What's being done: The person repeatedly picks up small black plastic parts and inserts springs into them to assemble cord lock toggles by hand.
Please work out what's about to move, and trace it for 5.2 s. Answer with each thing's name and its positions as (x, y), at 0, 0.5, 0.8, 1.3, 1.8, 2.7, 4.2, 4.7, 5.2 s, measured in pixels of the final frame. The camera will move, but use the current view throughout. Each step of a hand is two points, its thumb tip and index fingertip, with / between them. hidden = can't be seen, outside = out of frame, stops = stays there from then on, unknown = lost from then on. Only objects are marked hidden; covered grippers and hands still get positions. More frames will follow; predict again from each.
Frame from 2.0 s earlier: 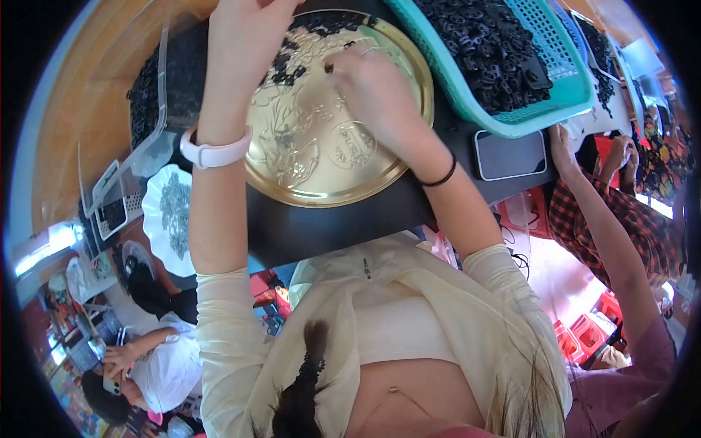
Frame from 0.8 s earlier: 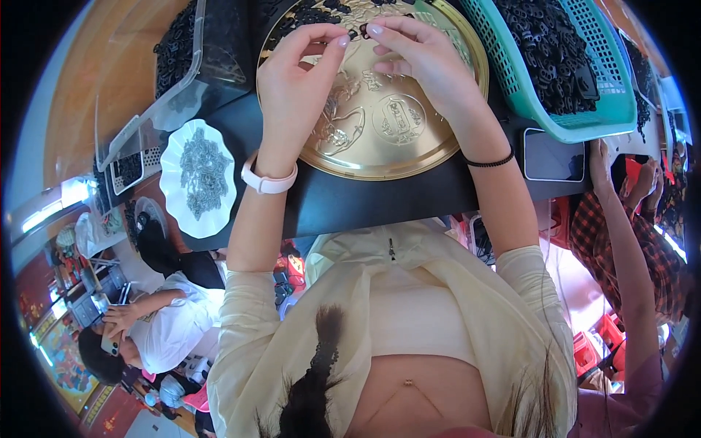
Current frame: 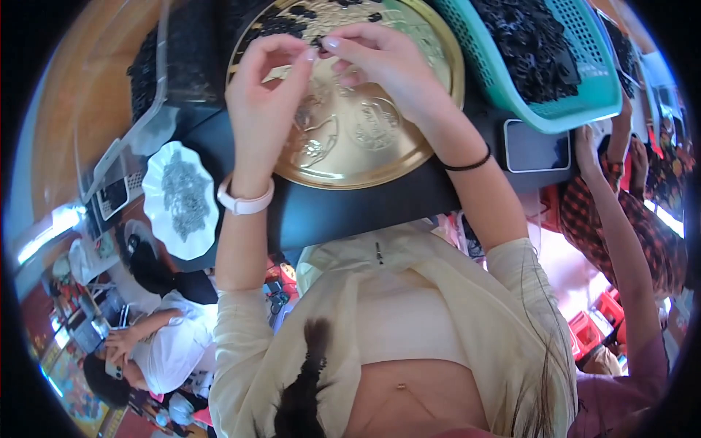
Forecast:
small black toggle plunger: (320, 44) (327, 43) (331, 51) (352, 34) (388, 7) (367, 8) (347, 14) (343, 21) hidden
black toggle housing: hidden hidden hidden hidden hidden (344, 4) (330, 14) (331, 23) (336, 28)
left hand: (315, 59)/(303, 47) (321, 56)/(312, 48) (324, 59)/(314, 57) (314, 54)/(308, 40) outside (338, 22)/(347, 15) (327, 24)/(325, 19) (320, 33)/(328, 27) (323, 43)/(342, 40)
right hand: (333, 43)/(325, 43) (341, 43)/(335, 41) (338, 49)/(334, 47) (357, 35)/(353, 36) (396, 4)/(388, 6) (378, 8)/(372, 6) (345, 27)/(338, 12) (349, 30)/(335, 10) (343, 35)/(309, 26)

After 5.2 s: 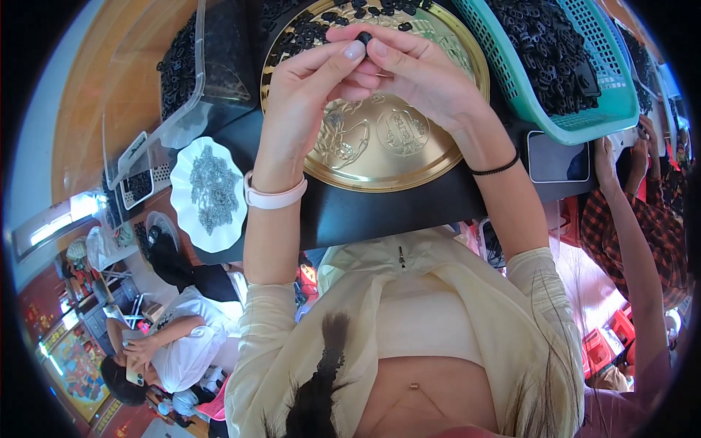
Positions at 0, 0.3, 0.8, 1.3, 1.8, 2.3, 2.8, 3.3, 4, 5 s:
small black toggle plunger: hidden hidden (407, 29) (386, 33) (378, 43) (348, 63) (347, 67) (348, 68) (357, 62) (362, 42)
left hand: (352, 54)/(369, 51) outside (336, 19)/(338, 2) (341, 116)/(342, 99) (351, 149)/(355, 138) (336, 74)/(333, 59) (339, 78)/(328, 70) (339, 78)/(326, 67) (343, 78)/(334, 58) (279, 58)/(285, 43)
right hand: (371, 47)/(336, 36) (399, 19)/(360, 24) (410, 28)/(408, 17) (402, 47)/(400, 37) (395, 51)/(390, 45) (360, 64)/(353, 57) (360, 72)/(357, 62) (360, 70)/(356, 60) (364, 68)/(357, 65) (373, 45)/(360, 40)

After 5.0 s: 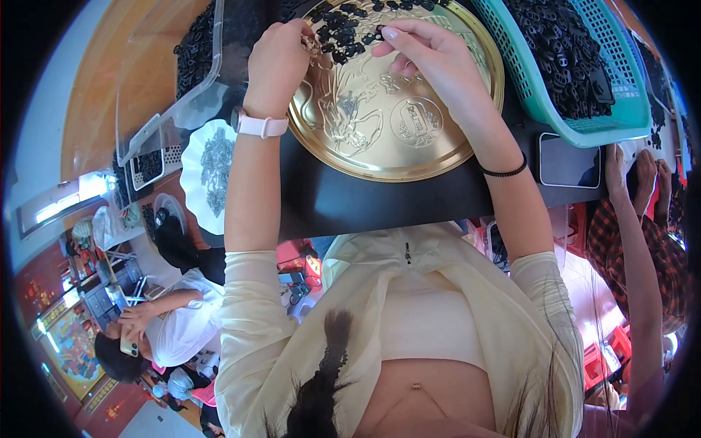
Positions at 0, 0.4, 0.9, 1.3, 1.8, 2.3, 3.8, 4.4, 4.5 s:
black toggle housing: hidden (346, 22) (351, 27) (351, 27) (357, 32) (364, 38) hidden hidden hidden
left hand: (298, 45)/(305, 31) (340, 34)/(336, 16) (352, 39)/(334, 13) (351, 40)/(342, 16) (354, 45)/(350, 22) (355, 47)/(355, 29) outside (348, 84)/(351, 70) (351, 91)/(354, 77)
right hand: (391, 36)/(378, 31) (389, 31)/(378, 15) (387, 39)/(379, 20) (385, 44)/(379, 23) (382, 48)/(378, 25) (380, 55)/(372, 27) (422, 32)/(417, 21) (437, 23)/(433, 11) (438, 23)/(434, 11)

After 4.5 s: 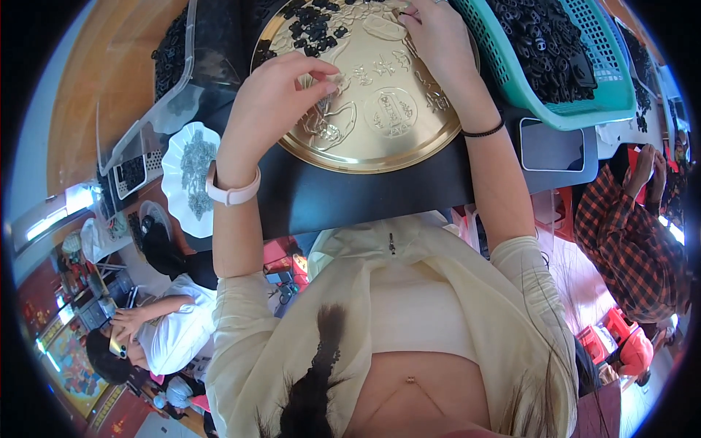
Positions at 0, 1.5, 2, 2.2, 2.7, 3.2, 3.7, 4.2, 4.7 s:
small black toggle plunger: hidden (352, 24) (347, 29) (348, 29) (347, 27) (350, 30) (390, 8) (396, 5) outside
left hand: (323, 85)/(326, 71) (338, 40)/(333, 28) (337, 42)/(332, 34) (339, 41)/(335, 35) (336, 38)/(340, 34) (344, 38)/(343, 34) outside outside outside
right hand: (409, 12)/(405, 1) (366, 25)/(355, 23) (357, 34)/(349, 30) (357, 30)/(348, 29) (354, 33)/(350, 31) (357, 35)/(352, 29) (391, 16)/(385, 5) (398, 12)/(392, 3) (381, 8)/outside

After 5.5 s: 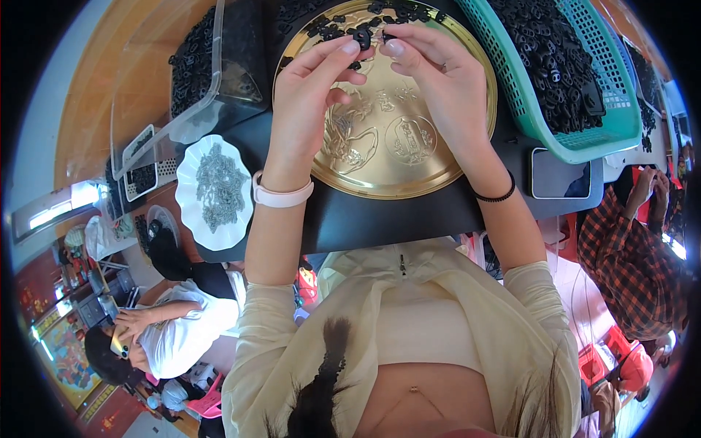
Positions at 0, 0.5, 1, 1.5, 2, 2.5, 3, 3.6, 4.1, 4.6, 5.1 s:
black toggle housing: (361, 38) (366, 40) (368, 44) (369, 48) (368, 57) (359, 68) hidden hidden hidden hidden hidden
left hand: (348, 50)/(355, 41) (354, 50)/(359, 43) (365, 55)/(363, 44) (361, 58)/(365, 46) (361, 64)/(361, 50) (356, 75)/(356, 62) outside (327, 70)/(332, 53) (342, 115)/(338, 107) (342, 69)/(338, 62) (343, 70)/(345, 59)
right hand: (394, 50)/(389, 35) (396, 50)/(391, 34) (391, 54)/(388, 36) (394, 50)/(373, 41) (389, 56)/(359, 41) (375, 69)/(350, 60) (379, 87)/(368, 85) (407, 25)/(407, 17) (397, 31)/(394, 27) (366, 66)/(367, 59) (374, 70)/(369, 57)

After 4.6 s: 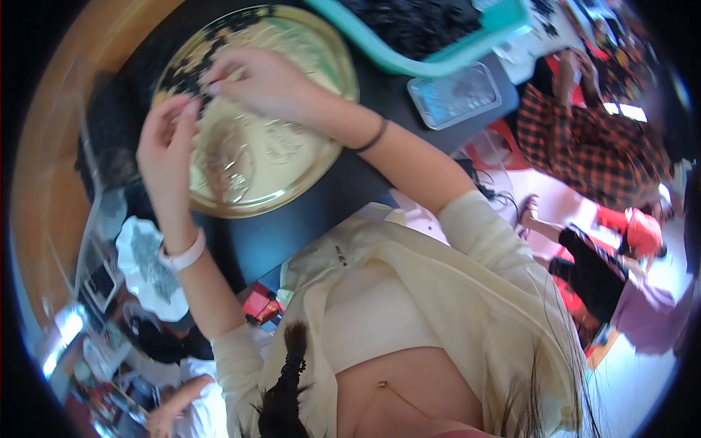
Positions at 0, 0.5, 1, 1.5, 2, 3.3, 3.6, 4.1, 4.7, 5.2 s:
small black toggle plunger: (205, 96) (203, 96) (210, 111) (197, 98) hidden (233, 47) (230, 53) (223, 58) hidden hidden
left hand: (192, 109)/(190, 104) (190, 111)/(190, 99) (204, 116)/(208, 109) (190, 111)/(192, 102) (200, 49)/(196, 39) (207, 68)/(211, 53) (207, 70)/(212, 50) (202, 66)/(207, 53) (192, 74)/(198, 58) unknown
right hand: (212, 94)/(213, 87) (213, 97)/(209, 85) (220, 112)/(217, 101) (208, 103)/(203, 93) (230, 118)/(228, 113) (237, 50)/(235, 42) (235, 54)/(233, 48) (229, 60)/(223, 50) (218, 68)/(198, 59) (230, 46)/(213, 63)

